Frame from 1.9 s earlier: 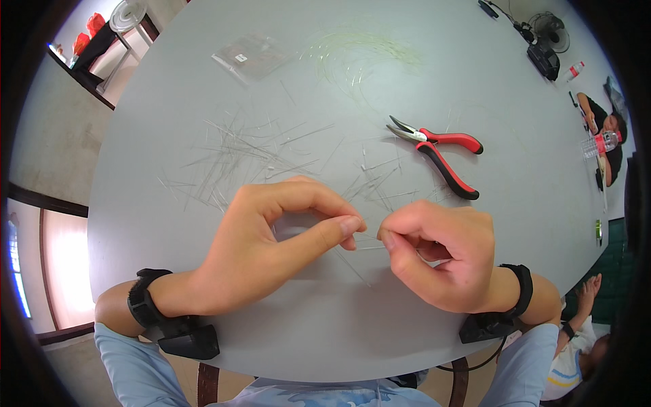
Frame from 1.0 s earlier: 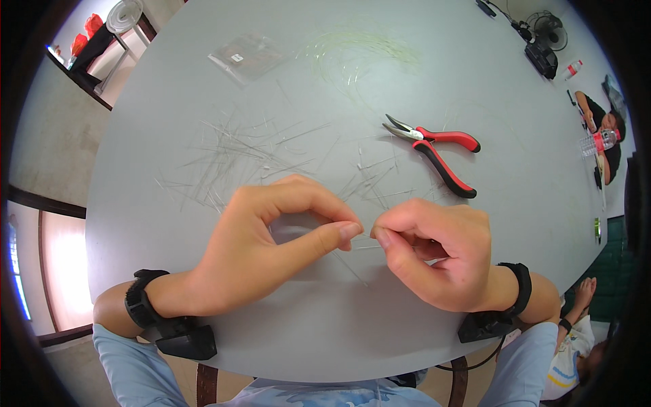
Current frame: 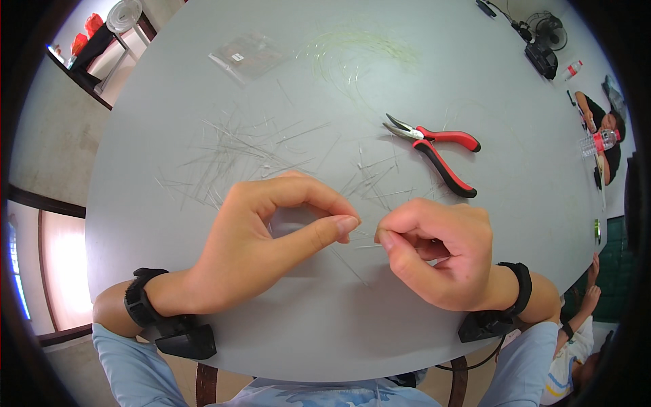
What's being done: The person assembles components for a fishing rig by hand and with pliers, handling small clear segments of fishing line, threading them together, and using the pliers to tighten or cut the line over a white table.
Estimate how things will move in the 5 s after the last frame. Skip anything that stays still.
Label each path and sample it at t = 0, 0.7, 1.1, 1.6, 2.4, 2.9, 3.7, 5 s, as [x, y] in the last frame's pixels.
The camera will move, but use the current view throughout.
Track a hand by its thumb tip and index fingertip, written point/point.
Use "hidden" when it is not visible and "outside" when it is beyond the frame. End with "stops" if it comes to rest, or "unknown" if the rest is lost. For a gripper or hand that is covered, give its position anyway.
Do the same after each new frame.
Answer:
left hand: [337, 227]/[345, 225] [340, 235]/[346, 228] [339, 238]/[344, 231] [334, 232]/[340, 225] [333, 241]/[340, 229] [334, 236]/[339, 226] stops

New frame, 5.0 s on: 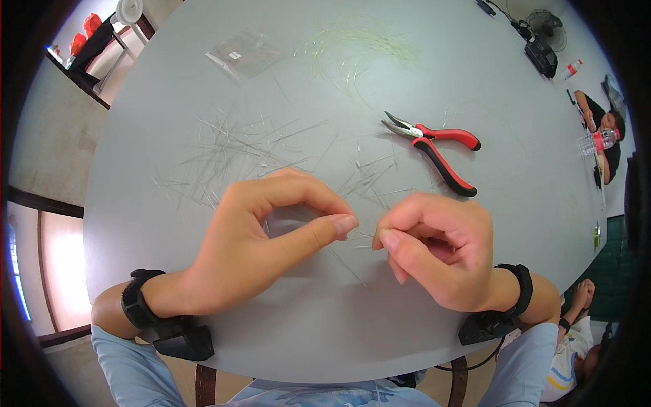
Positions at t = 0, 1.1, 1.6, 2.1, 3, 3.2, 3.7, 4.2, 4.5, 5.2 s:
thin fishing line with clear sleeve: [366, 233] [364, 232] [363, 231] [362, 233] [357, 240] [358, 245] [354, 239] [375, 247] [360, 251] [328, 208]
right hand: [397, 237]/[386, 246] [389, 243]/[383, 245] [387, 243]/[380, 244] [384, 239]/[377, 244] [378, 242]/[373, 243] [375, 249]/[367, 252] [370, 244]/[366, 256] [377, 240]/[371, 253] [364, 246]/[358, 267] [435, 163]/[448, 153]

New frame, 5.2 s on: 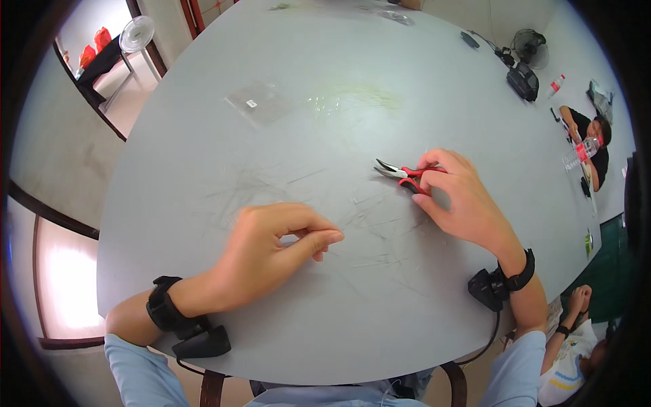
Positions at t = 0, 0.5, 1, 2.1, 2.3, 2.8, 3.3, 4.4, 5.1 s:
red and black pliers: [413, 178] [395, 212] [388, 237] [417, 169] [369, 155] [376, 155] [399, 170] stops
thin fishing line with clear sleeve: [346, 235] [340, 245] [344, 249] hidden hidden hidden hidden hidden hidden
left hand: [329, 235]/[331, 237] [324, 241]/[329, 247] [333, 256]/[337, 261] [336, 266]/[336, 277] [346, 288]/[344, 291] [343, 276]/[343, 286] [343, 272]/[338, 287] [333, 262]/[330, 286] [311, 218]/[322, 242]
right hand: [424, 198]/[435, 189] [403, 235]/[415, 220] [391, 254]/[410, 241] [419, 183]/[434, 189] [378, 157]/[394, 167] [391, 169]/[400, 166] [401, 180]/[410, 170] [378, 242]/[378, 243] [392, 97]/[399, 112]

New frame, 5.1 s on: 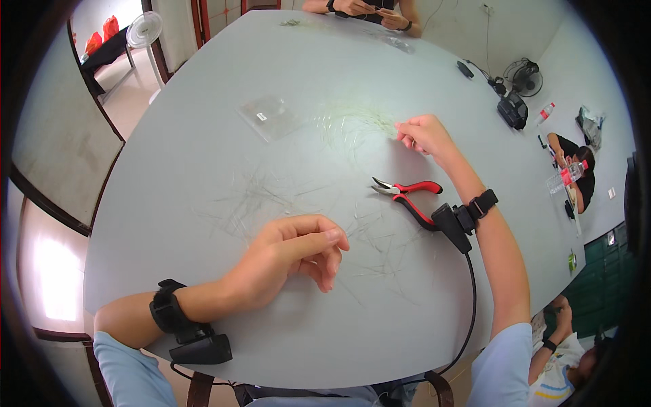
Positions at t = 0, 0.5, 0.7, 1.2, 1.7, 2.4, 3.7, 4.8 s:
red and black pliers: [404, 192] [404, 192] [404, 192] [404, 192] [404, 192] [409, 193] [366, 86] [383, 94]
bundle of pale green fishing lines: [358, 120] [358, 120] [358, 120] [358, 120] [347, 114] [372, 114] [342, 82] [358, 70]
left hand: [333, 231]/[340, 252] [339, 240]/[343, 259] [340, 240]/[345, 259] [348, 251]/[350, 268] [346, 253]/[348, 270] [343, 241]/[344, 259] [352, 253]/[354, 270] [352, 255]/[354, 271]
right hand: [395, 124]/[400, 138] [440, 146]/[440, 148] [431, 153]/[425, 131] [390, 150]/[379, 146] [387, 123]/[378, 115] [436, 189]/[438, 182] [388, 88]/[394, 93] [410, 101]/[417, 107]

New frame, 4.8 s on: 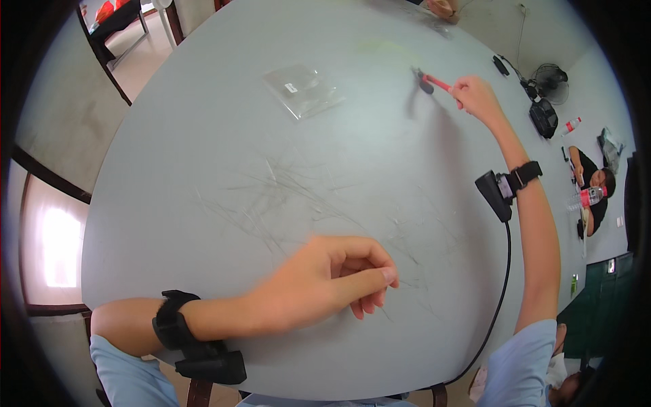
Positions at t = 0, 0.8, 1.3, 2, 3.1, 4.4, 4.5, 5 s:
red and black pliers: [426, 79] [435, 106] [436, 149] stops
left hand: [392, 273]/[389, 290] [394, 277]/[390, 290] [386, 263]/[381, 278] [377, 262]/[374, 279] [371, 260]/[371, 277] [369, 238]/[377, 252] [366, 230]/[373, 244] [393, 277]/[398, 278]
right hand: [451, 90]/[457, 98] [464, 117]/[464, 123] [459, 156]/[458, 158] [476, 204]/[477, 201] [474, 212]/[476, 207] [393, 272]/[390, 276] [390, 275]/[388, 280] [469, 217]/[458, 230]

